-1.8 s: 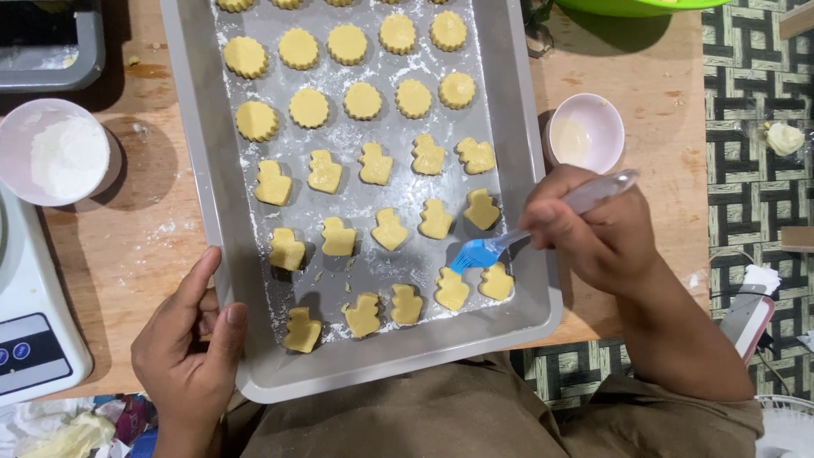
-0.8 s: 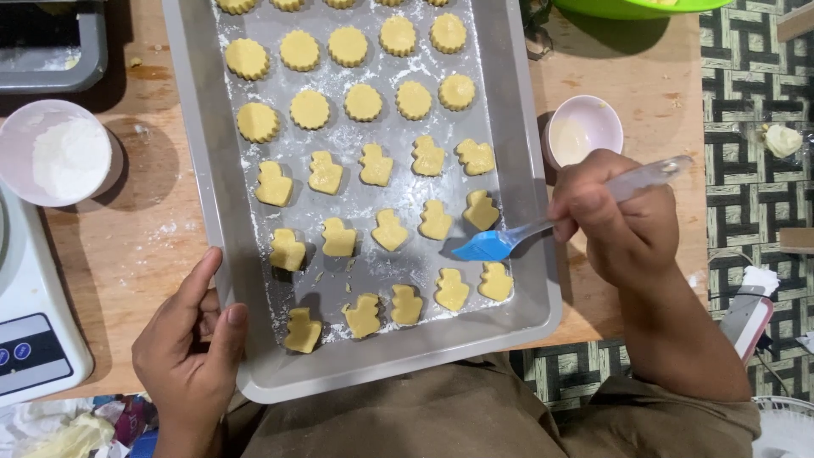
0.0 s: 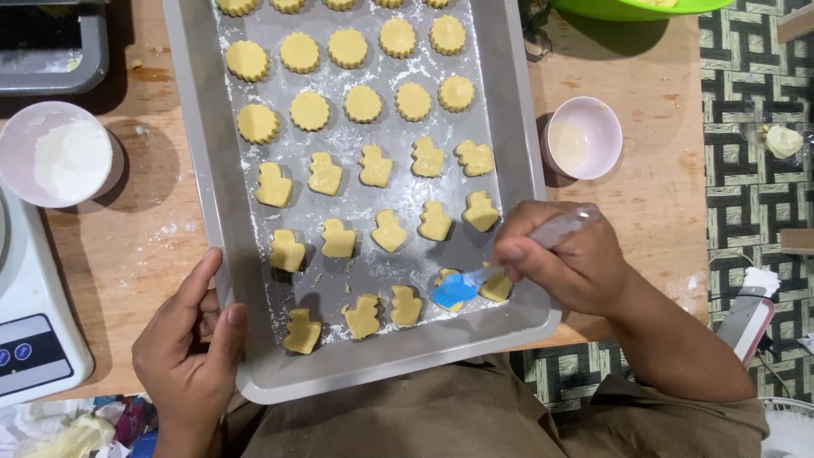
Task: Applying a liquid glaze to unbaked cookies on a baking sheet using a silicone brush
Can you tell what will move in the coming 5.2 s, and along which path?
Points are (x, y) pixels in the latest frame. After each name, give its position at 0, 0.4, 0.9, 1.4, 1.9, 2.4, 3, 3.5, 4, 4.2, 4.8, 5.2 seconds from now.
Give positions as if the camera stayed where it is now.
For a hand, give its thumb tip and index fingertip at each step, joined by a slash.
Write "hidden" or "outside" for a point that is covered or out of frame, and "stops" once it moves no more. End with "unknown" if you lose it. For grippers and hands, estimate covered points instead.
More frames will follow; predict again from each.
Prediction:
blue silicone brush with clear handle: (515, 256) (682, 124) (806, 49) outside (741, 91) (680, 89) (693, 92) (675, 110) (676, 115) (684, 120) (673, 124) (690, 124)
gray baking tray of cookies: (365, 168) (366, 168) (369, 163) (358, 135) (371, 116) stops
left hand: (239, 303)/(209, 259) (238, 304)/(209, 258) (334, 426)/(307, 375) (290, 353)/(287, 343) (312, 327)/(201, 246) (304, 324)/(190, 239) stops
right hand: (506, 242)/(498, 268) (805, 100)/(733, 93) outside outside (812, 53)/(774, 68) (713, 52)/(667, 79) (737, 49)/(686, 76) (683, 90)/(672, 101) (683, 92)/(675, 101) (692, 103)/(677, 110) (677, 102)/(668, 113) (696, 100)/(685, 113)

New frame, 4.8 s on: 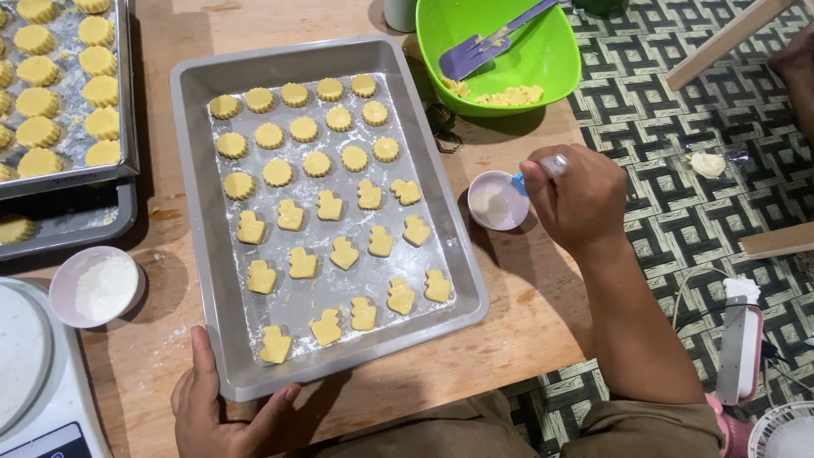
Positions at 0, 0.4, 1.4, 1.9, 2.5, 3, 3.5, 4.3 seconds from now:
blue silicone brush with clear handle: (537, 176) (546, 174) (579, 167) (437, 223) (397, 257) (393, 265) (394, 263) (392, 272)
gray baking tray of cookies: (328, 207) (328, 208) (329, 208) (326, 213) (314, 218) (318, 218) stops
right hand: (529, 161)/(534, 169) (540, 158)/(545, 167) (587, 159)/(568, 168) (433, 192)/(428, 216) (390, 238)/(393, 257) (386, 251)/(385, 270) (385, 248)/(387, 270) (384, 260)/(387, 283)

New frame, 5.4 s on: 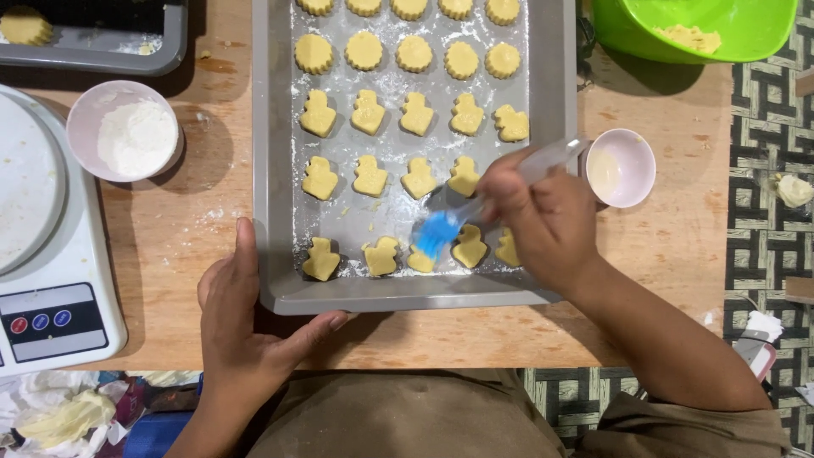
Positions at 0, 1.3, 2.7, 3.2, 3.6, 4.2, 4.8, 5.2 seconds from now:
blue silicone brush with clear handle: (499, 192) (494, 213) (690, 102) (709, 104) (710, 107) (752, 98) (787, 94) (776, 95)
right hand: (502, 177)/(478, 200) (496, 193)/(476, 225) (699, 64)/(670, 107) (722, 73)/(690, 103) (710, 88)/(686, 113) (758, 71)/(727, 96) (804, 63)/(750, 94) (783, 56)/(748, 90)

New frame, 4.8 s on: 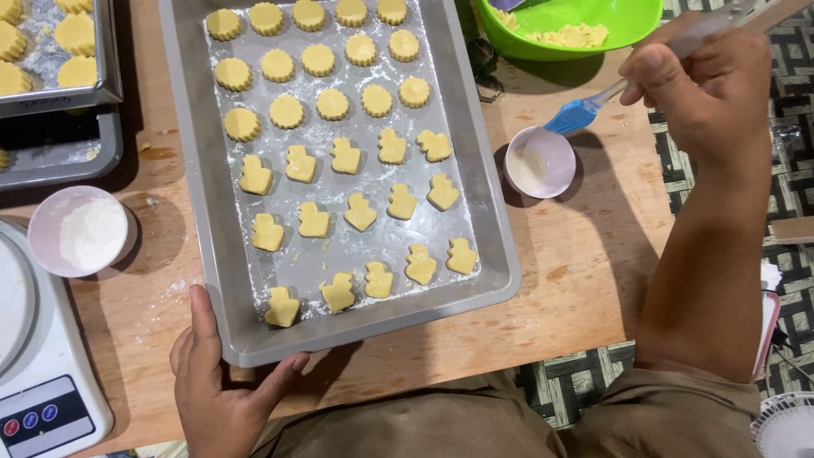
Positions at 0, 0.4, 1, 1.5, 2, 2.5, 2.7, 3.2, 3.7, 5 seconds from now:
blue silicone brush with clear handle: (642, 74) (640, 75) (642, 74) (639, 75) (668, 52) (374, 219) (359, 225) (361, 218) (363, 211) (359, 237)
gray baking tray of cookies: (343, 158) (343, 157) (343, 157) (343, 158) (344, 159) (332, 165) (320, 170) (311, 174) (327, 169) (332, 165)
right hand: (640, 48)/(619, 79) (630, 43)/(619, 75) (640, 41)/(624, 77) (636, 38)/(622, 74) outside/(685, 25) (361, 193)/(364, 222) (347, 203)/(351, 225) (344, 198)/(355, 219) (345, 190)/(352, 212) (344, 221)/(357, 246)

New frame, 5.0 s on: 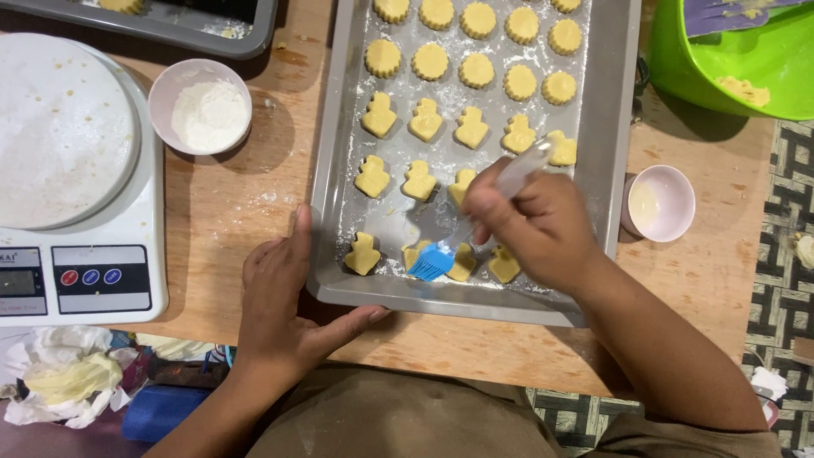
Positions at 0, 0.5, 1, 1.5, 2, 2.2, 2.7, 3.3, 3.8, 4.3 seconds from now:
blue silicone brush with clear handle: (481, 212) (502, 186) (494, 196) (492, 198) (500, 179) (481, 214) (522, 166) outside (784, 174) (774, 173)
left hand: (379, 315)/(298, 206) (377, 315)/(300, 208) (378, 314)/(297, 207) (377, 313)/(297, 209) (378, 314)/(297, 206) (379, 315)/(297, 207) (379, 315)/(300, 207) (369, 313)/(300, 207) stops
right hand: (477, 192)/(470, 221) (509, 161)/(488, 181) (495, 174)/(478, 200) (494, 177)/(477, 202) (503, 153)/(483, 179) (480, 189)/(467, 217) (539, 132)/(519, 154) outside (778, 176)/(761, 193) (764, 172)/(748, 179)

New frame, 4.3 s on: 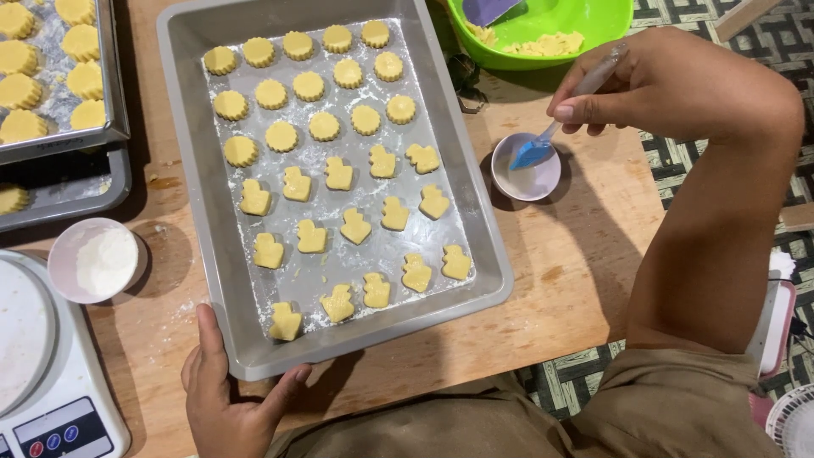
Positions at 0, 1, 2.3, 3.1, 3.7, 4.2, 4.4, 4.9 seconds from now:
blue silicone brush with clear handle: (568, 111) (579, 97) (620, 97) (638, 92) (587, 58) (337, 259) (313, 262) (308, 264)
gray baking tray of cookies: (336, 178) (335, 178) (336, 179) (335, 180) (337, 177) (319, 185) (305, 194) (281, 207)
left hand: (304, 370)/(198, 307) (304, 370)/(198, 307) (304, 372)/(197, 308) (303, 371)/(197, 309) (309, 370)/(204, 306) (318, 367)/(216, 304) (314, 370)/(208, 307) (311, 371)/(182, 320)
right hand: (557, 115)/(559, 122) (572, 111)/(569, 109) (603, 105)/(614, 108) (614, 103)/(626, 103) (625, 40)/(601, 32) (342, 245)/(334, 251) (303, 241)/(309, 260) (300, 242)/(310, 262)

